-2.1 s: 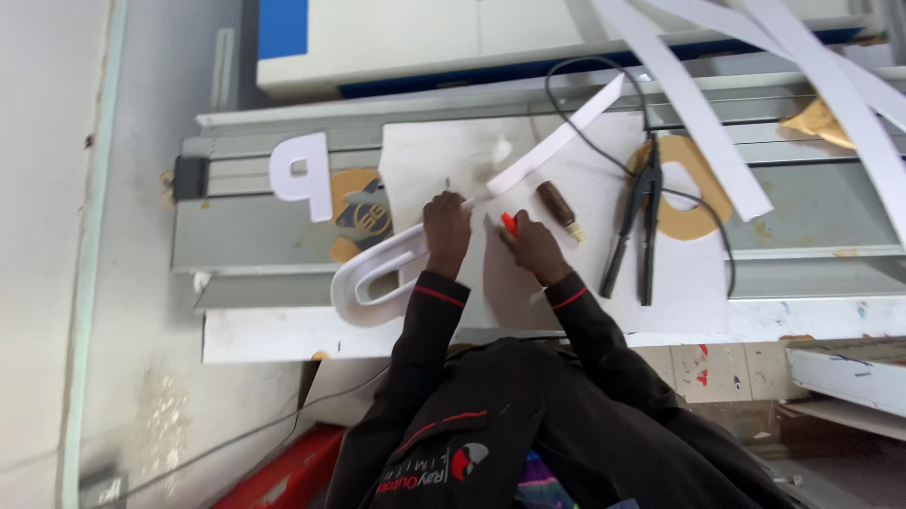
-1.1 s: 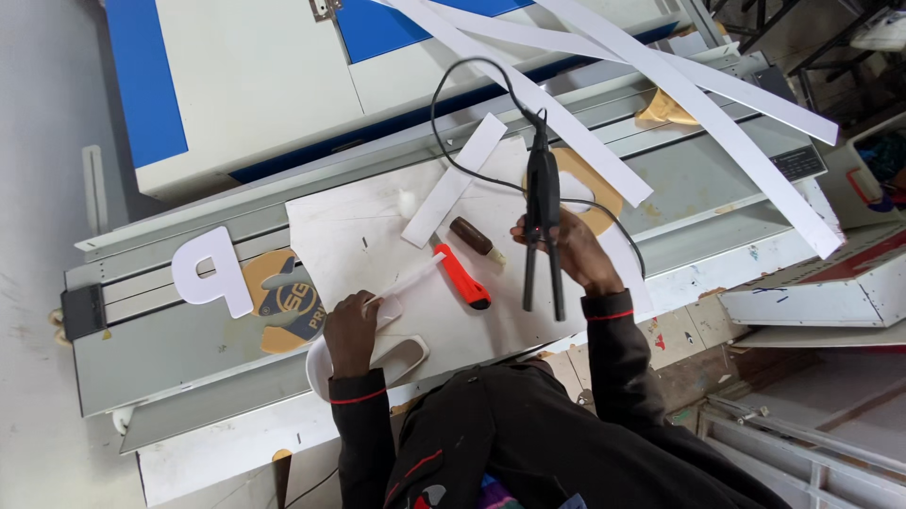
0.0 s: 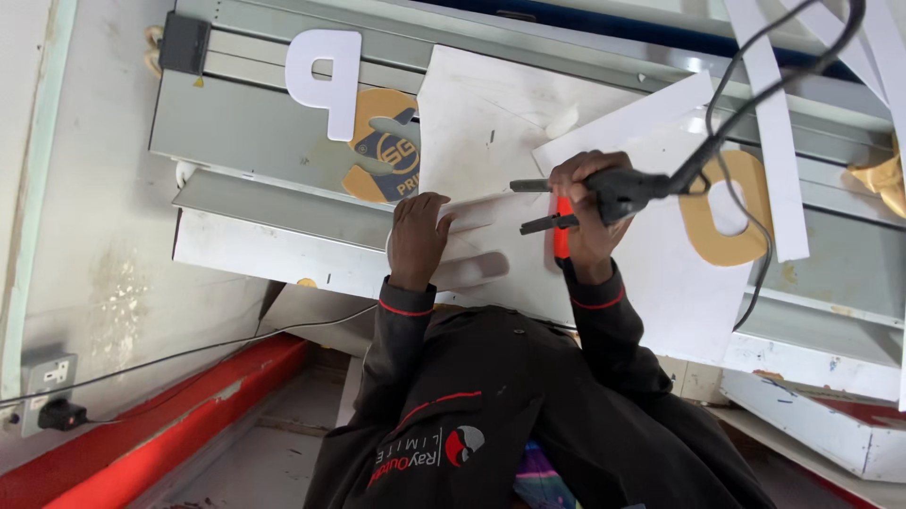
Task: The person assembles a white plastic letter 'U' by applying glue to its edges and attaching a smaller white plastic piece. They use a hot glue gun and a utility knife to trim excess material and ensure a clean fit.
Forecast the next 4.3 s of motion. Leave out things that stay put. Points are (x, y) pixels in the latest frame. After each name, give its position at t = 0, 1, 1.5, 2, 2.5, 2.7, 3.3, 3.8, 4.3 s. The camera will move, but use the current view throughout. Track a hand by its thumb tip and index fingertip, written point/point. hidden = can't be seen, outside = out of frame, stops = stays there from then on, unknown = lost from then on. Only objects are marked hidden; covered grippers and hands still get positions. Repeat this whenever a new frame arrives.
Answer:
black corded flat iron: (595, 198) (521, 185) (507, 182) (510, 177) (509, 171) (509, 171) (508, 172) (522, 185) (513, 192)
left hand: (455, 215)/(447, 201) (478, 211)/(477, 204) (482, 208)/(489, 197) (476, 208)/(490, 197) (469, 208)/(488, 198) (468, 206)/(488, 195) (470, 205)/(485, 198) (475, 207)/(483, 201) (474, 203)/(488, 196)
right hand: (571, 185)/(578, 179) (509, 177)/(510, 178) (489, 174)/(494, 177) (491, 172)/(495, 170) (489, 169)/(493, 165) (490, 169)/(495, 163) (490, 171)/(495, 161) (505, 178)/(514, 143) (494, 189)/(500, 158)

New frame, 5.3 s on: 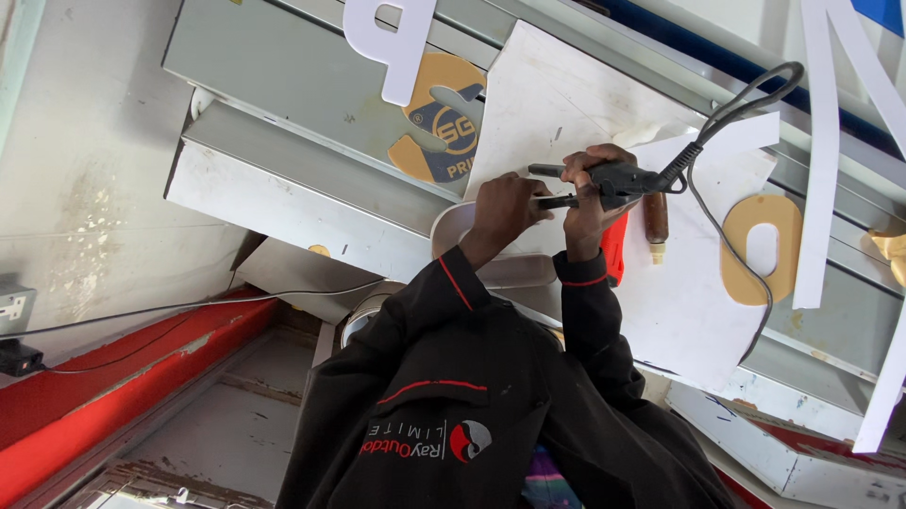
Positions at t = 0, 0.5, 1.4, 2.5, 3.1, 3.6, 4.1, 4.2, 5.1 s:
black corded flat iron: (602, 185) (601, 180) (611, 177) (617, 197) (617, 191) (615, 180) (611, 179) (612, 178) (614, 185)
right hand: (579, 173)/(593, 150) (578, 168)/(595, 141) (588, 160)/(598, 152) (597, 182)/(609, 168) (600, 173)/(611, 159) (600, 166)/(608, 152) (592, 165)/(604, 152) (594, 163)/(604, 151) (598, 171)/(607, 149)

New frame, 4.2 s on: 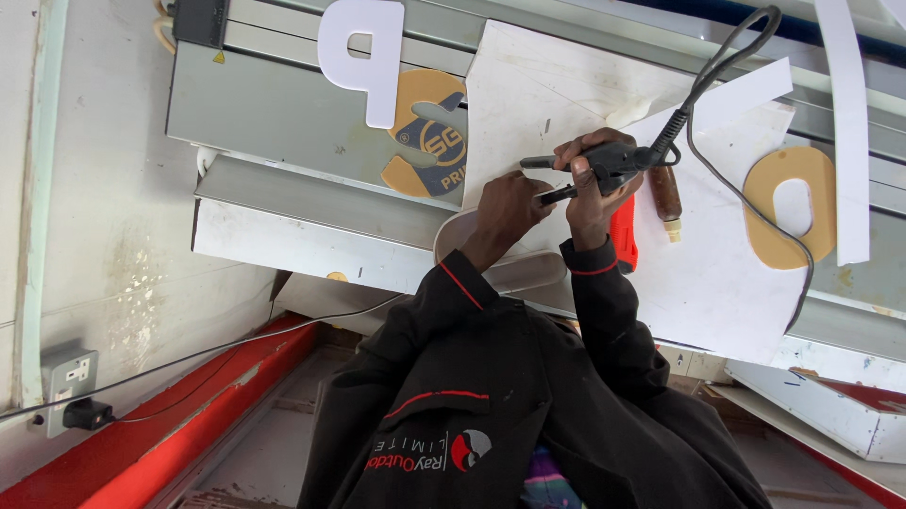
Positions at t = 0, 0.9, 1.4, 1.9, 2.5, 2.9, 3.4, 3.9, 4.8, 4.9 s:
black corded flat iron: (599, 168) (601, 177) (596, 184) (595, 173) (597, 185) (586, 175) (590, 172) (608, 205) (583, 172) (584, 172)
left hand: (550, 204)/(552, 190) (549, 203)/(549, 191) (548, 205)/(551, 192) (548, 202)/(550, 193) (524, 200)/(536, 190) (524, 201)/(542, 191) (525, 199)/(543, 189) (527, 199)/(544, 190) (547, 206)/(550, 189) (548, 206)/(550, 189)
right hand: (576, 157)/(587, 142) (581, 165)/(589, 139) (579, 175)/(591, 147) (577, 165)/(592, 139) (584, 179)/(600, 147) (570, 170)/(582, 140) (576, 167)/(591, 139) (593, 196)/(611, 166) (567, 167)/(585, 137) (568, 166)/(584, 138)

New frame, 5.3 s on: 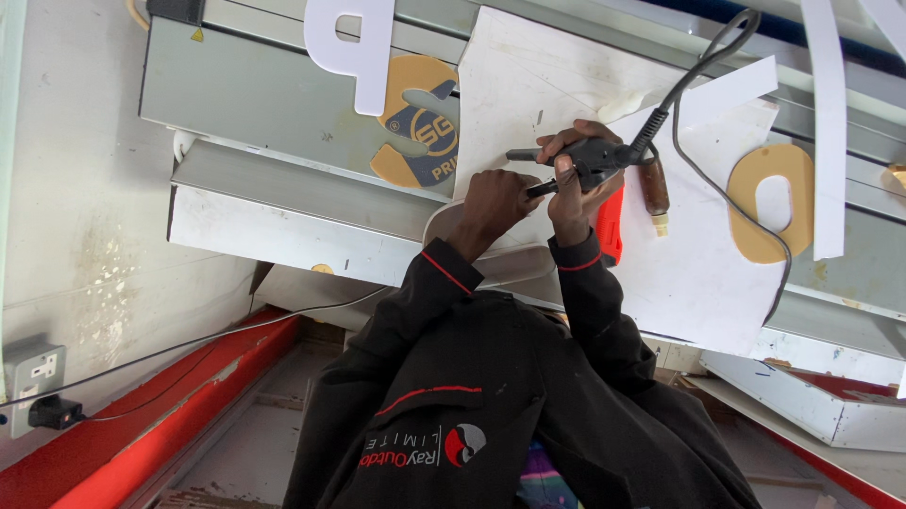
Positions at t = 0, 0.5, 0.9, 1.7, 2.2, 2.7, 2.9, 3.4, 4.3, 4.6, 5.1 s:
white plastic letter with side strip: (488, 242) (481, 230) (469, 228) (473, 226) (477, 229) (486, 240) (488, 238) (486, 244) (484, 248) stops
black corded flat iron: (579, 164) (805, 223) (734, 211) (733, 215) (733, 215) (724, 211) (741, 211) (772, 228) (575, 178) (561, 171) (545, 161)
left hand: (536, 197)/(538, 184) (481, 193)/(506, 182) (495, 191)/(519, 184) (504, 183)/(526, 179) (506, 184)/(518, 181) (485, 193)/(495, 183) (488, 189)/(494, 182) (485, 199)/(489, 186) (491, 200)/(508, 181) (488, 201)/(509, 182) (509, 196)/(507, 185)
right hand: (562, 157)/(579, 127) (886, 240)/(877, 205) (770, 225)/(737, 217) (557, 220)/(559, 214) (577, 210)/(579, 200) (753, 220)/(697, 244) (774, 223)/(744, 222) (782, 213)/(777, 207) (570, 172)/(581, 152) (557, 166)/(566, 143) (532, 163)/(544, 133)

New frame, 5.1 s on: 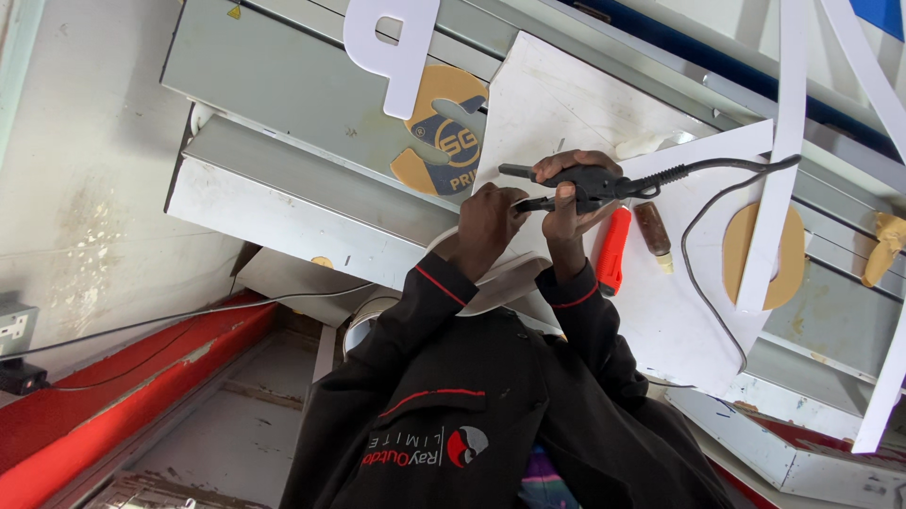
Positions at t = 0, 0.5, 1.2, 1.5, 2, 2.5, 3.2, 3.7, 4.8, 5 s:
black corded flat iron: (580, 188) (577, 184) (573, 181) (576, 185) (592, 208) (577, 200) (578, 191) (581, 187) (697, 166) (741, 137)
left hand: (524, 214)/(523, 202) (522, 213)/(526, 206) (521, 209)/(516, 214) (521, 208)/(521, 209) (524, 219)/(525, 198) (524, 216)/(526, 198) (521, 214)/(525, 202) (523, 215)/(525, 200) (503, 220)/(512, 194) (492, 211)/(513, 204)
right hand: (565, 188)/(579, 160) (562, 189)/(577, 156) (563, 190)/(580, 151) (568, 191)/(584, 150) (584, 211)/(604, 173) (565, 205)/(584, 167) (566, 194)/(585, 155) (572, 190)/(590, 149) (718, 165)/(729, 131) (821, 143)/(788, 105)

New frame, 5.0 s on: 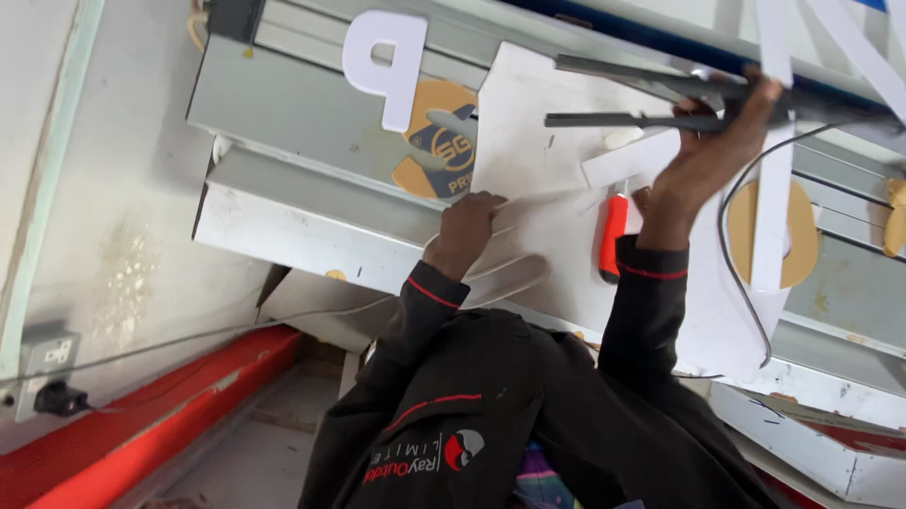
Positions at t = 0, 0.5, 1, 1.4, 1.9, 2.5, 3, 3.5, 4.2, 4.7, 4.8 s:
white plastic letter with side strip: (491, 254) (479, 249) (484, 249) (485, 247) (488, 244) (509, 238) (487, 240) (498, 236) (494, 232) stops
black corded flat iron: (708, 103) (736, 182) (726, 200) stops
left hand: (490, 211)/(509, 202) (505, 211)/(520, 208) (516, 213)/(524, 209) (521, 209)/(530, 207) (524, 213)/(530, 212) (545, 234)/(534, 221) (537, 261)/(525, 227) (541, 238)/(544, 236) (531, 235)/(525, 236) (533, 233)/(529, 229) (531, 232)/(525, 224)
right hand: (774, 90)/(745, 65) (777, 216)/(753, 203) (569, 242)/(572, 239) (546, 257)/(547, 258) (537, 240)/(540, 258) (549, 246)/(546, 252) (539, 247)/(537, 252) (541, 246)/(542, 222) stops

